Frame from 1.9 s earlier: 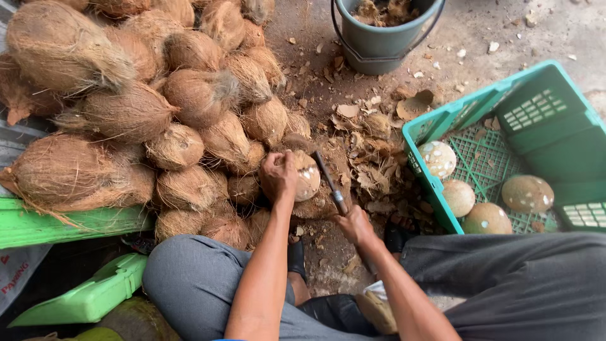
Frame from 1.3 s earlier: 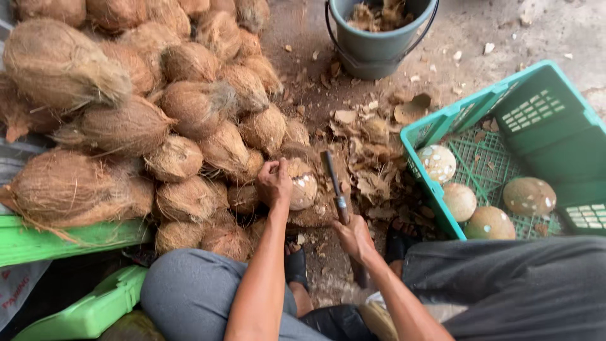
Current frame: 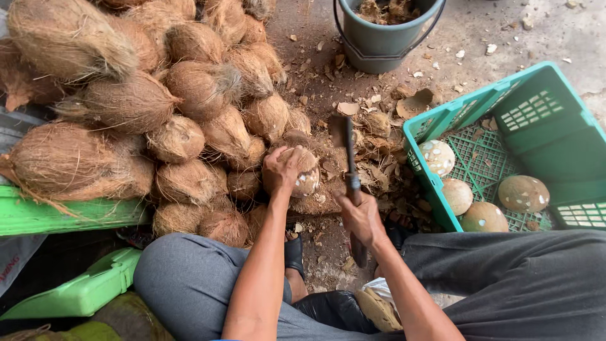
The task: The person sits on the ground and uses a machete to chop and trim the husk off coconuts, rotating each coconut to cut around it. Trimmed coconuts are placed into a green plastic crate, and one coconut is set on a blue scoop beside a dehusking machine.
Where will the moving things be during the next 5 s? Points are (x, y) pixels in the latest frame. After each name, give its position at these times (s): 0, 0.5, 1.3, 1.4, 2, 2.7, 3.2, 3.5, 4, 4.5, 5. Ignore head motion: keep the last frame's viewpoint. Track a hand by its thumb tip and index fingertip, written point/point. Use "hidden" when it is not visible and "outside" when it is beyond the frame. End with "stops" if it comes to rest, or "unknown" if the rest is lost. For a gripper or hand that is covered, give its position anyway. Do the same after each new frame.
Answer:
partly shelled coconut with white spots: (298, 173) (297, 173) (279, 179) (279, 180) (291, 177) (295, 179) (292, 179) (292, 182) (287, 176) (285, 182) (282, 180)
machete with wooden handle: (352, 174) (360, 173) (317, 193) (315, 196) (329, 183) (335, 186) (329, 187) (336, 181) (330, 184) (339, 180) (327, 191)
left hand: (295, 146)/(285, 153) (295, 150)/(283, 153) (266, 156)/(262, 156) (264, 159)/(260, 163) (275, 160)/(266, 167) (290, 163)/(275, 166) (281, 163)/(269, 167) (282, 161)/(270, 166) (277, 163)/(268, 166) (274, 165)/(265, 167) (269, 162)/(263, 164)
right hand: (339, 198)/(346, 210) (334, 195)/(336, 208) (312, 216)/(321, 227) (310, 215)/(322, 228) (325, 207)/(332, 217) (327, 205)/(334, 218) (326, 204)/(331, 214) (329, 202)/(332, 208) (324, 206)/(332, 218) (323, 199)/(331, 214) (314, 203)/(322, 218)

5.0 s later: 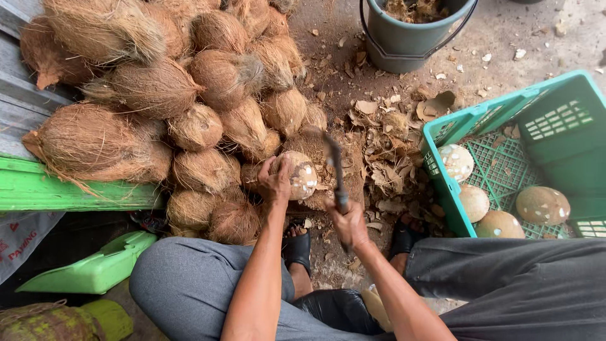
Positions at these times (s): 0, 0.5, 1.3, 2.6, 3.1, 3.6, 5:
partly shelled coconut with white spots: (294, 175) (291, 176) (299, 170) (297, 171) (295, 172) (295, 167) (310, 164)
machete with wooden handle: (339, 189) (328, 192) (324, 190) (336, 190) (330, 191) (347, 180) (369, 175)
left hand: (283, 157)/(277, 158) (290, 158)/(276, 159) (278, 150)/(271, 168) (282, 157)/(290, 163) (294, 156)/(271, 161) (310, 158)/(271, 156) (299, 139)/(295, 146)
right hand: (326, 201)/(332, 216) (321, 218)/(327, 226) (337, 208)/(339, 217) (333, 209)/(337, 219) (330, 211)/(331, 222) (339, 200)/(349, 208) (345, 191)/(346, 205)

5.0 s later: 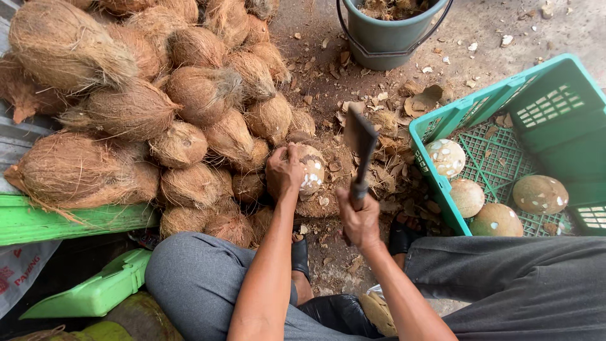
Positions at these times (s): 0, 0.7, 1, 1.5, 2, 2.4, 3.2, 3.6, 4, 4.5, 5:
partly shelled coconut with white spots: (303, 170) (302, 171) (303, 171) (304, 175) (303, 172) (302, 174) (297, 180) (299, 181) (298, 185) stops
machete with wooden handle: (361, 177) (344, 176) (333, 177) (349, 175) (339, 186) (338, 181) (339, 179) (341, 182) (340, 185) (338, 185) (328, 194)
left hand: (289, 146)/(287, 152) (288, 151)/(289, 158) (291, 152)/(289, 158) (294, 149)/(289, 150) (288, 153)/(288, 160) (289, 151)/(288, 158) (277, 159)/(278, 166) (283, 159)/(284, 163) (281, 156)/(286, 162) (271, 162)/(279, 168) (274, 161)/(276, 167)
right hand: (338, 195)/(341, 208) (333, 195)/(342, 210) (329, 196)/(339, 210) (335, 196)/(337, 199) (337, 211)/(340, 213) (334, 195)/(337, 207) (330, 200)/(344, 215) (330, 201)/(337, 214) (333, 206)/(337, 211) (328, 205)/(333, 217) (323, 207)/(332, 221)

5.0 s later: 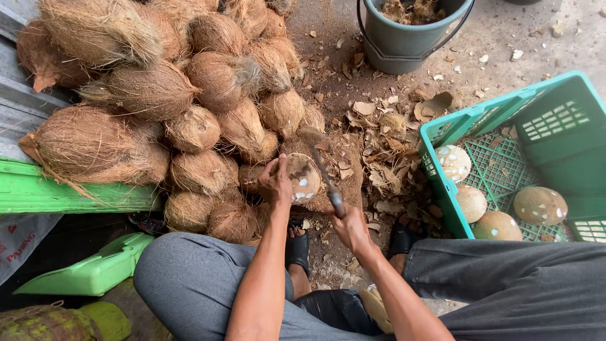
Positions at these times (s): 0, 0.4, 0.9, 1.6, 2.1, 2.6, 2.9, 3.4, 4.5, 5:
machete with wooden handle: (332, 191) (339, 191) (333, 190) (327, 188) (337, 181) (337, 191) (330, 195) (330, 192) (329, 195) (349, 177)
left hand: (281, 155)/(281, 162) (278, 158)/(280, 163) (267, 163)/(274, 168) (268, 163)/(274, 165) (271, 167)/(273, 164) (286, 168)/(270, 159) (288, 170)/(272, 164) (291, 169)/(272, 165) (277, 159)/(281, 167) (287, 163)/(278, 172)
right hand: (327, 203)/(334, 218) (327, 205)/(330, 216) (325, 207)/(333, 221) (325, 215)/(337, 224) (330, 208)/(336, 220) (328, 212)/(336, 223) (325, 214)/(332, 226) (321, 211)/(329, 221) (329, 210)/(333, 220) (338, 196)/(347, 212)

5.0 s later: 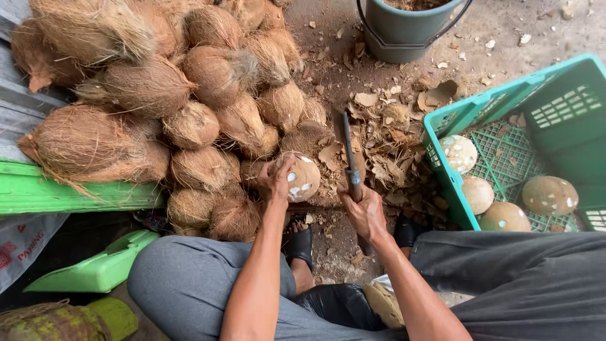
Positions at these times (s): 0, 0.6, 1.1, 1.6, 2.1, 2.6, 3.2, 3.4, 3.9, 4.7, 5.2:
partly shelled coconut with white spots: (297, 177) (292, 174) (292, 176) (296, 172) (303, 171) (305, 172) (305, 172) (305, 169) (307, 169) (299, 176) (301, 173)
machete with wooden handle: (352, 170) (341, 185) (357, 174) (353, 170) (347, 172) (333, 178) (332, 175) (340, 176) (346, 183) (332, 185) (342, 178)
left hand: (289, 158)/(281, 167) (274, 152)/(277, 159) (283, 161)/(265, 174) (277, 151)/(276, 156) (288, 152)/(286, 155) (291, 155)/(286, 154) (287, 153)/(284, 152) (296, 149)/(293, 148) (299, 148)/(298, 150) (284, 151)/(284, 156) (289, 152)/(287, 156)
right hand: (341, 190)/(351, 205) (335, 206)/(335, 212) (350, 195)/(353, 203) (340, 192)/(351, 206) (335, 193)/(343, 209) (332, 194)/(334, 209) (335, 200)/(345, 213) (336, 198)/(354, 211) (340, 204)/(347, 214) (326, 201)/(337, 212) (332, 194)/(338, 210)

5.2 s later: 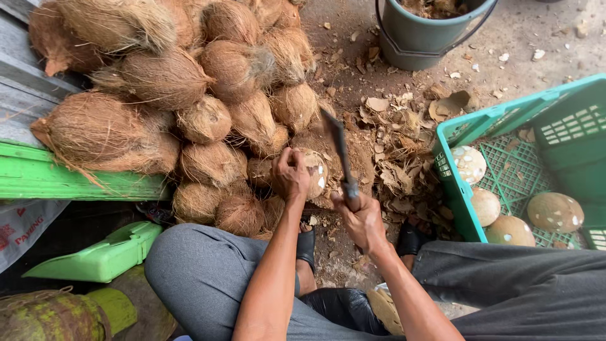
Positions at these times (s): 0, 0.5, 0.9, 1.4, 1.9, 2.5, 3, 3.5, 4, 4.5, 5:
machete with wooden handle: (348, 181) (340, 184) (344, 181) (350, 176) (348, 183) (346, 178) (352, 178) (338, 191) (345, 187) (343, 191) (353, 185)
left hand: (295, 151)/(293, 156) (297, 152)/(290, 151) (297, 153)/(290, 150) (296, 153)/(277, 152) (311, 156)/(287, 152) (307, 156)/(283, 159) (281, 153)/(279, 157) (285, 157)/(287, 162) (299, 157)/(295, 161) (286, 157)/(289, 162) (301, 155)/(282, 155)
right hand: (338, 197)/(342, 213) (335, 195)/(342, 210) (334, 199)/(341, 214) (339, 199)/(348, 210) (339, 204)/(350, 219) (338, 203)/(345, 215) (348, 203)/(355, 213) (336, 210)/(338, 219) (344, 206)/(344, 214) (338, 211)/(345, 222) (340, 199)/(350, 215)

